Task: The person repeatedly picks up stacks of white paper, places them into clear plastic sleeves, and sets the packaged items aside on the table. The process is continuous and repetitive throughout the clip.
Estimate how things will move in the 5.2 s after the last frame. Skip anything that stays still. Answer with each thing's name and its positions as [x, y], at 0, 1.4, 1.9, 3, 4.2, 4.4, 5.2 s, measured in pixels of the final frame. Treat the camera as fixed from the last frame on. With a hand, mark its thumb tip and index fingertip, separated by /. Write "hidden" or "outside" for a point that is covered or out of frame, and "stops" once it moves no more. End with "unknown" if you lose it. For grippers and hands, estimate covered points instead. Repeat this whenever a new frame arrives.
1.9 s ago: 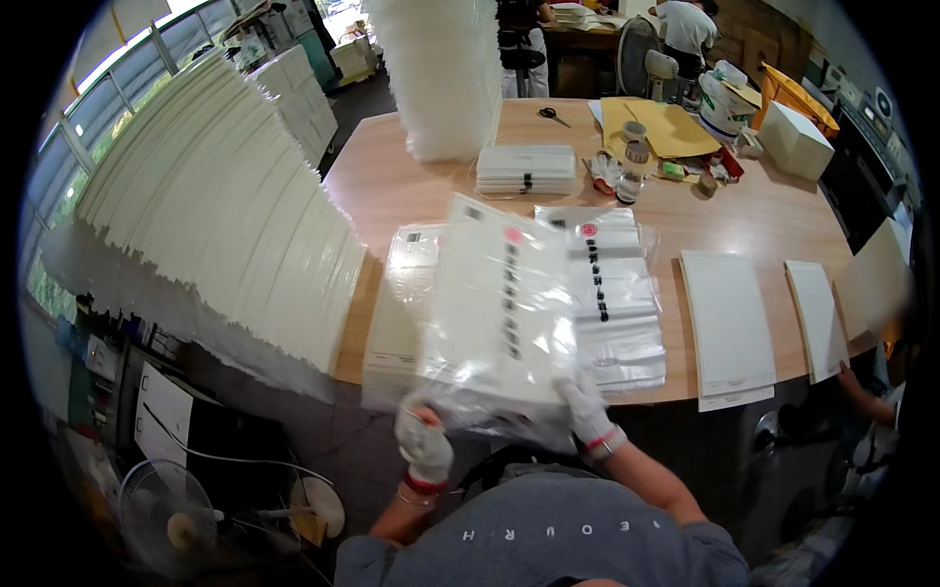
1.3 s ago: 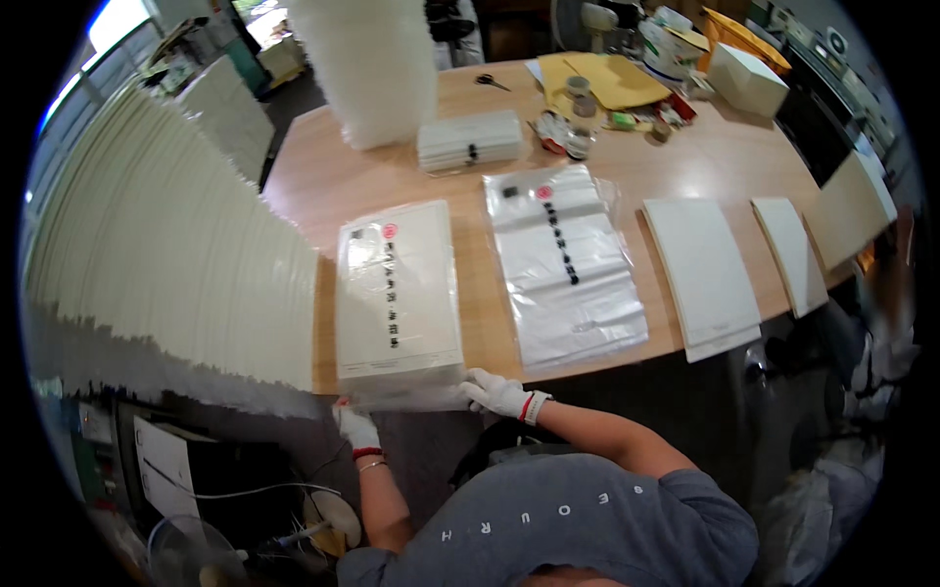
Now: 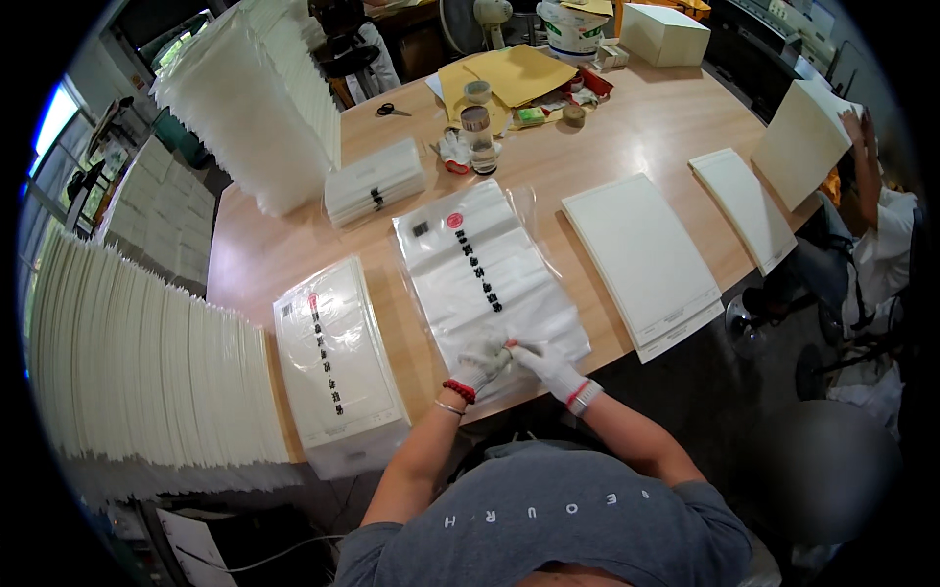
thin stack of white paper: [639, 260] [639, 260] [639, 260] [639, 260] [646, 257] [650, 259] [629, 312]
left hand: [507, 343]/[501, 348] [494, 322]/[483, 310] [477, 315]/[473, 316] [462, 282]/[473, 296] [506, 353]/[507, 324] [578, 389]/[586, 379] [582, 415]/[578, 363]
right hand: [521, 351]/[518, 353] [574, 411]/[571, 401] [557, 418]/[554, 408] [528, 316]/[534, 314] [635, 337]/[647, 306] [646, 317]/[649, 308] [608, 383]/[614, 362]

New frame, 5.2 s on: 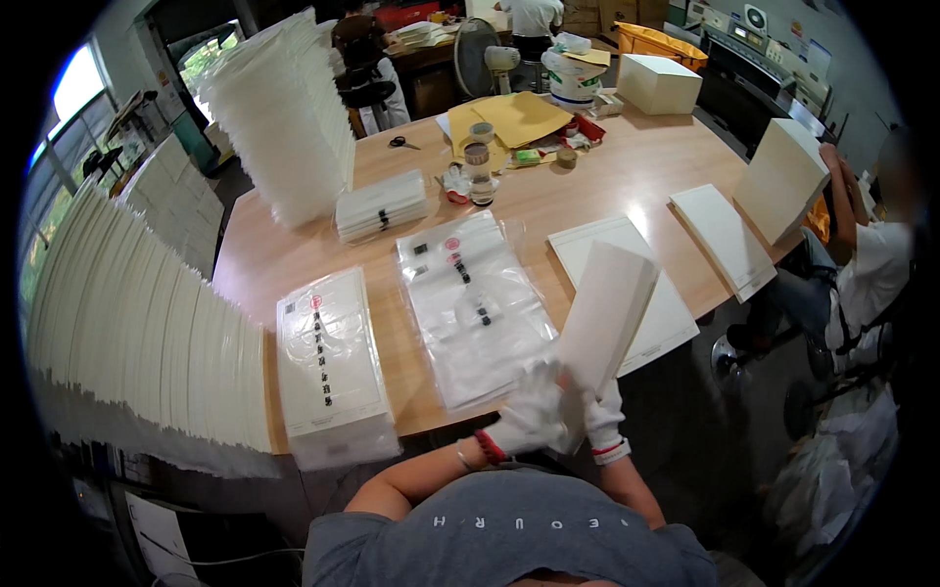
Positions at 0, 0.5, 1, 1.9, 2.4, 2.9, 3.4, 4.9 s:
clear printed plastic sleeve: [473, 308] [487, 289] [486, 312] [484, 362] [330, 357] stops
thin stack of white paper: [602, 323] [523, 334] [495, 354] [478, 358] [327, 351] stops
thin stack of white paper: hidden [620, 290] [620, 290] [620, 290] [620, 290] [620, 290] [620, 290] [604, 345]
left hand: [557, 417]/[554, 367] [551, 357]/[555, 329] [447, 368]/[441, 361] [447, 450]/[447, 452] [295, 445]/[298, 444] [484, 391]/[481, 378] [506, 336]/[507, 340] [573, 373]/[582, 373]
right hand: [582, 389]/[589, 370] [554, 362]/[561, 349] [546, 349]/[554, 316] [545, 416]/[542, 404] [387, 429]/[390, 434] [546, 406]/[542, 406] [523, 334]/[517, 337] [600, 406]/[601, 398]

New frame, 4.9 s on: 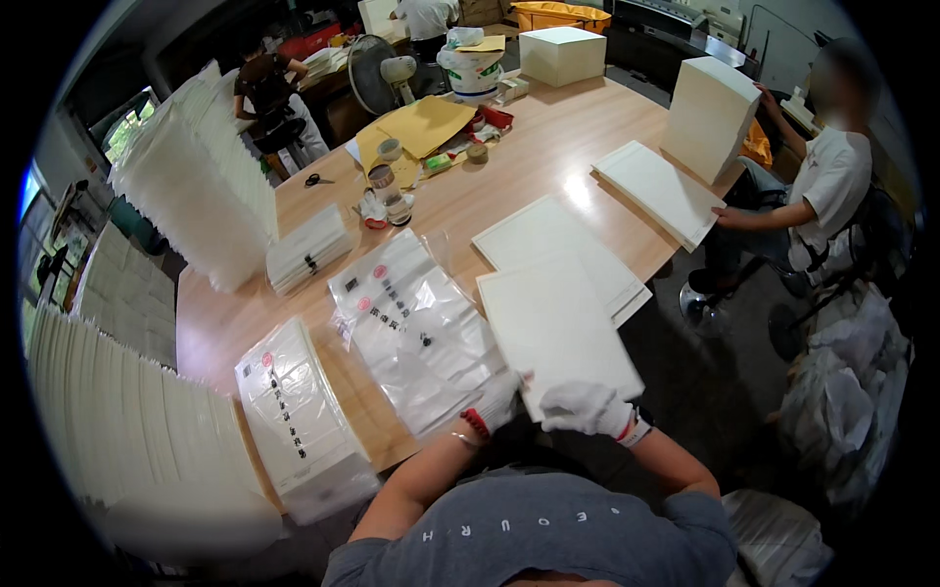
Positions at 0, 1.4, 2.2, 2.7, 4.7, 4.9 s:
clear printed plastic sleeve: [416, 332] [417, 315] [444, 392] [387, 382] [292, 411] [292, 411]
thin stack of white paper: [555, 335] [469, 369] [453, 390] [396, 374] [290, 405] [290, 405]
clear printed plastic sleeve: hidden hidden [382, 290] [382, 290] [410, 318] [405, 321]
left hand: [528, 372]/[539, 369] [415, 364]/[404, 346] [437, 486]/[436, 481] [371, 489]/[377, 492] [414, 306]/[408, 291] [421, 326]/[408, 303]
right hand: [561, 400]/[562, 392] [489, 318]/[494, 299] [535, 446]/[529, 426] [471, 423]/[462, 412] [430, 360]/[420, 348] [458, 380]/[443, 366]

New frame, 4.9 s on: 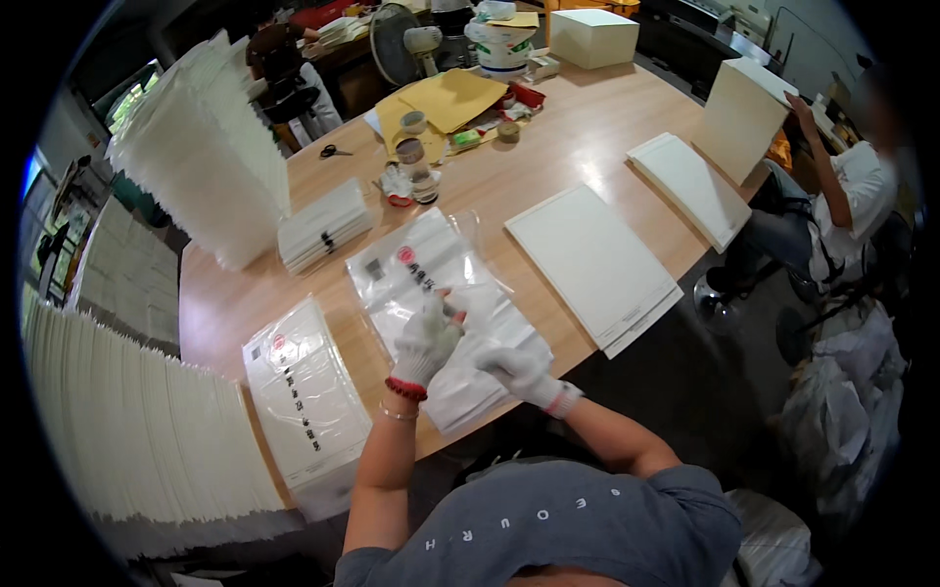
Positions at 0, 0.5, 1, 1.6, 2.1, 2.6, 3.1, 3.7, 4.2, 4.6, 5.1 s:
clear printed plastic sleeve: [441, 311] [455, 323] [455, 323] [437, 318] [446, 275] [465, 307] [482, 378] [369, 381] [306, 398] stops
thin stack of white paper: [592, 266] [601, 266] [581, 360] [575, 344] [494, 345] [489, 370] [481, 379] [366, 374] [304, 392] stops
clear printed plastic sleeve: hidden hidden hidden hidden hidden hidden [428, 342] [428, 342] [428, 342] [428, 342] [444, 314]
left hand: [461, 318]/[446, 292] [550, 400]/[556, 389] [541, 408]/[543, 391] [448, 326]/[429, 306] [512, 342]/[509, 316] [433, 373]/[414, 357] [463, 482]/[464, 471] [347, 517]/[358, 506] [340, 508]/[345, 505] [489, 370]/[481, 366] [436, 338]/[438, 337]
right hand: [493, 376]/[478, 360] [605, 336]/[609, 319] [629, 359]/[612, 357] [582, 403]/[581, 385] [531, 332]/[550, 307] [533, 335]/[538, 298] [560, 445]/[553, 421] [459, 421]/[449, 409] [419, 462]/[418, 460] [527, 417]/[521, 416] [479, 346]/[477, 345]

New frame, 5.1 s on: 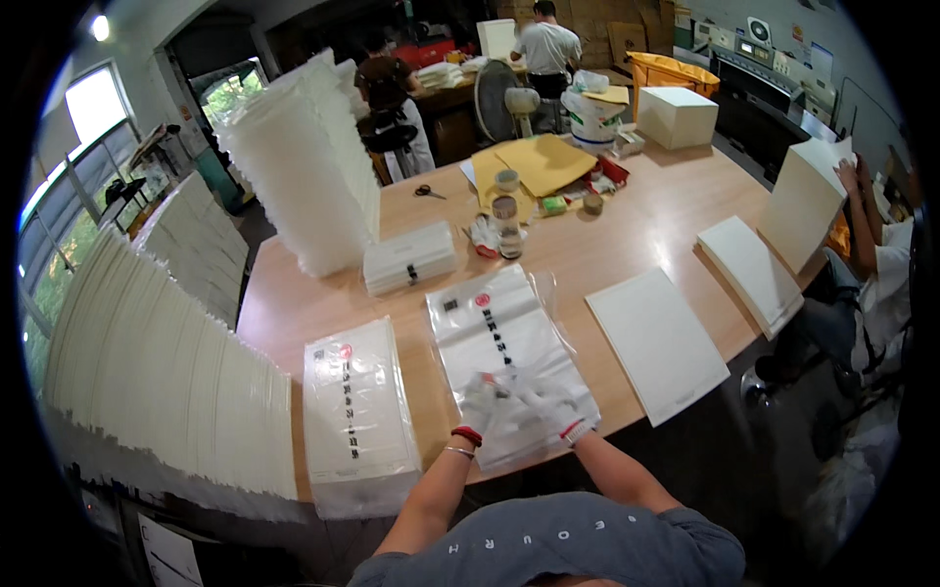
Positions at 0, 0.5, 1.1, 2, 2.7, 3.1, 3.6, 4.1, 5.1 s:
clear printed plastic sleeve: [507, 360] [503, 361] [510, 368] [497, 361] [517, 348] [521, 400] [515, 429] [347, 407] [352, 414]
thin stack of white paper: [656, 343] [656, 343] [653, 343] [601, 402] [539, 411] [527, 422] [514, 425] [346, 400] [351, 409]
left hand: [490, 384]/[492, 383] [512, 345]/[506, 328] [602, 438]/[609, 433] [499, 367]/[477, 338] [481, 395]/[479, 378] [482, 481]/[475, 465] [475, 519]/[478, 517] [315, 499]/[324, 497] [480, 490]/[472, 489]
right hand: [530, 396]/[528, 396] [517, 405]/[508, 391] [648, 419]/[652, 416] [615, 456]/[611, 442] [583, 376]/[591, 352] [593, 465]/[595, 438] [602, 496]/[596, 483] [422, 484]/[423, 489] [758, 267]/[766, 265]

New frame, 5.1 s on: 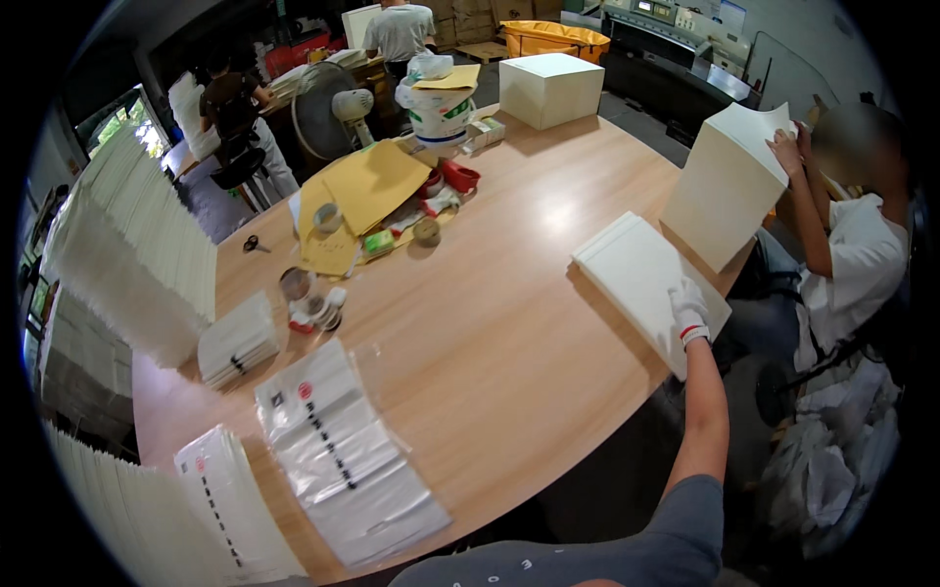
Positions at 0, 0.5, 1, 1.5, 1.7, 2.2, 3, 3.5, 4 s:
thick pile of white paper: [649, 288] [638, 286] [562, 366] [496, 424] [474, 459] stops
clear printed plastic sleeve: [345, 452] [345, 452] [345, 452] [345, 452] [345, 452] [337, 470] [305, 518] stops
thin stack of white paper: hidden hidden hidden hidden hidden hidden [501, 420] [481, 499] [463, 511]
left hand: [370, 572]/[364, 570] [388, 579]/[383, 578] [378, 566]/[377, 564] [401, 533]/[389, 525] [395, 519]/[387, 514] [340, 490]/[344, 492] [322, 531]/[301, 518] [449, 533]/[464, 529] [441, 576]/[415, 548]
right hand: [667, 288]/[679, 280] [676, 259]/[682, 265] [609, 330]/[614, 334] [550, 379]/[568, 358] [504, 478]/[502, 455] [381, 507]/[383, 502] [515, 509]/[515, 482] [488, 554]/[491, 545] [460, 556]/[467, 536]

